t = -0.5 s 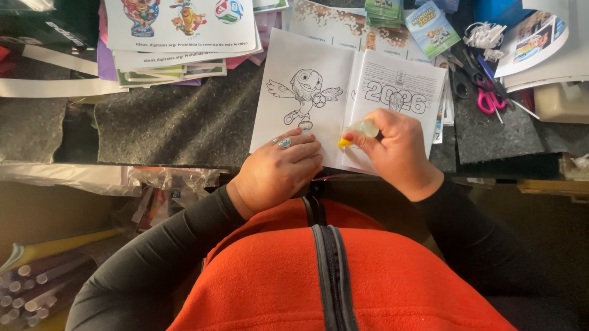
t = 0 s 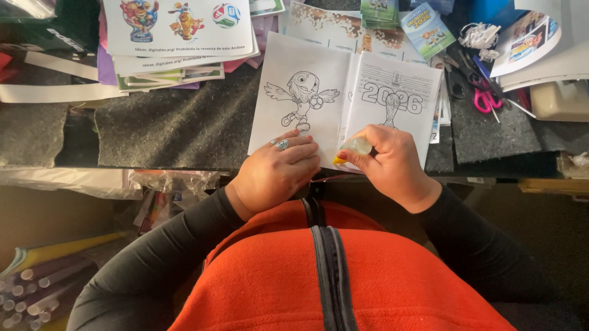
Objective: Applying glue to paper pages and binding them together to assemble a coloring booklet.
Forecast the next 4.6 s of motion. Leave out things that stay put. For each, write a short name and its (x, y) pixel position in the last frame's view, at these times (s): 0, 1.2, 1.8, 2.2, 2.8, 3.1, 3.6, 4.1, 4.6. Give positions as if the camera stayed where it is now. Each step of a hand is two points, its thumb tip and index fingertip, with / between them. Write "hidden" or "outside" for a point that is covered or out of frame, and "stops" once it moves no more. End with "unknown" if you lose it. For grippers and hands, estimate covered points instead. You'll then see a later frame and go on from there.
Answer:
small clear glue bottle with yellow nozzle: (355, 148) (493, 95) (450, 50) (416, 40) (393, 45) hidden hidden hidden hidden
left hand: (314, 173)/(317, 161) (319, 167)/(319, 160) (331, 164)/(331, 155) (331, 190)/(337, 178) (335, 182)/(340, 169) (331, 181)/(340, 169) (330, 182)/(339, 174) stops
right hand: (338, 154)/(355, 149) (520, 91)/(501, 79) (437, 61)/(455, 43) (410, 53)/(423, 30) (367, 84)/(386, 66) (370, 79)/(390, 62) (374, 68)/(387, 58) (374, 62)/(382, 56) (366, 66)/(369, 54)

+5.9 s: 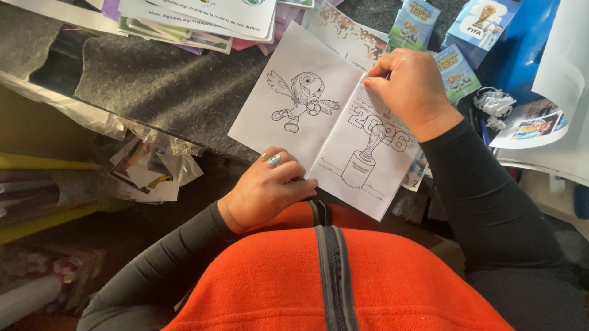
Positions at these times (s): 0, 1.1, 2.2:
left hand: (310, 195)/(318, 186) (297, 194)/(316, 184) (268, 115)/(252, 81)
right hand: (366, 80)/(374, 77) (368, 80)/(374, 75) (429, 184)/(417, 180)

